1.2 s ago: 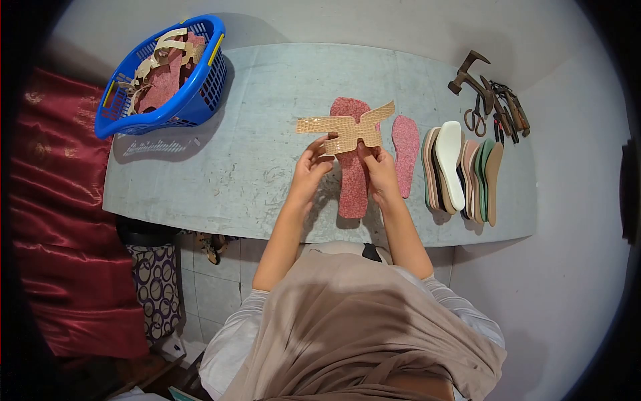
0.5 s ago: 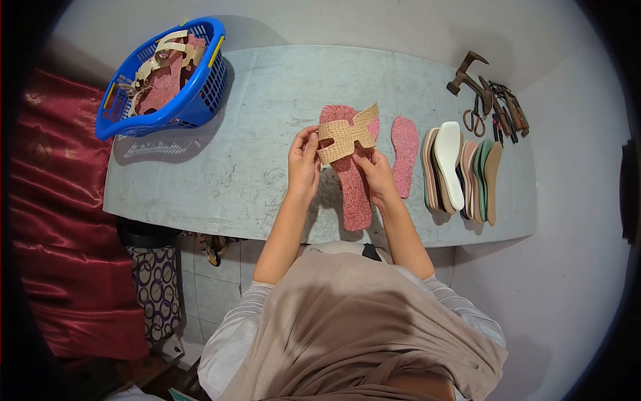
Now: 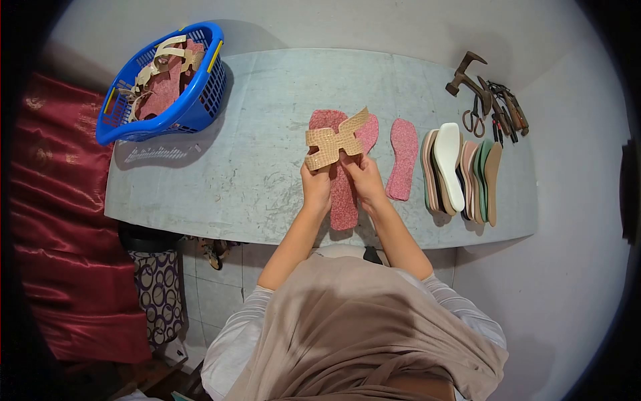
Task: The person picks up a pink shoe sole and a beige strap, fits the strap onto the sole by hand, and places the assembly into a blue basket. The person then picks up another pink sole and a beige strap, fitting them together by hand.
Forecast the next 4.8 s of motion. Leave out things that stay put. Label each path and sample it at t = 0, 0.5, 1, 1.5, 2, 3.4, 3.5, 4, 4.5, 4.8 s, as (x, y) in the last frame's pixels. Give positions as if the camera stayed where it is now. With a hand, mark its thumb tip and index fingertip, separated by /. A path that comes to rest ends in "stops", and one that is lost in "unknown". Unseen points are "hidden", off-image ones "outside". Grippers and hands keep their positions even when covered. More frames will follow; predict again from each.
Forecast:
beige H-shaped strap: (335, 141) (326, 143) (334, 148) (336, 146) (340, 146) (342, 139) (342, 139) (340, 139) (349, 147) (347, 145)
left hand: (328, 154)/(327, 146) (317, 152)/(320, 145) (325, 155)/(330, 148) (327, 153)/(330, 147) (336, 159)/(333, 148) (331, 155)/(337, 149) (330, 152)/(336, 149) (324, 151)/(329, 149) (334, 155)/(339, 152) (336, 155)/(337, 149)
right hand: (342, 155)/(338, 150) (380, 127)/(370, 120) (363, 127)/(353, 130) (356, 137)/(346, 133) (346, 140)/(345, 136) (350, 146)/(353, 143) (350, 147)/(353, 144) (361, 137)/(363, 131) (368, 132)/(360, 134) (359, 136)/(353, 134)

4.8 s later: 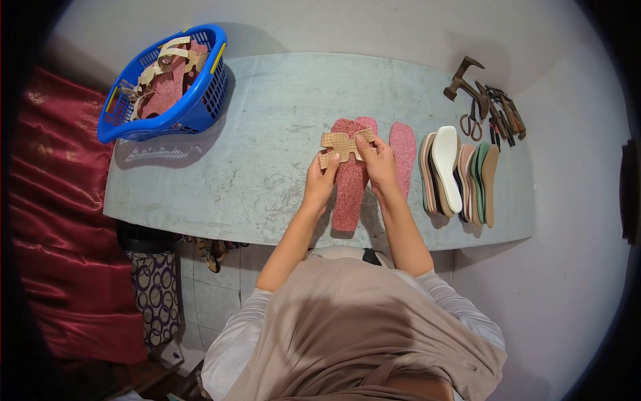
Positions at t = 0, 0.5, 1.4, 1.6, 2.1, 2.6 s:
beige H-shaped strap: (348, 145) (346, 147) (343, 152) (343, 149) (340, 150) (331, 144)
left hand: (337, 155)/(338, 150) (340, 159)/(302, 142) (329, 151)/(332, 147) (330, 149)/(333, 145) (332, 150)/(332, 144) (322, 147)/(322, 140)
right hand: (359, 136)/(353, 135) (360, 139)/(356, 139) (348, 145)/(346, 145) (347, 140)/(345, 140) (347, 142)/(344, 141) (348, 151)/(343, 145)

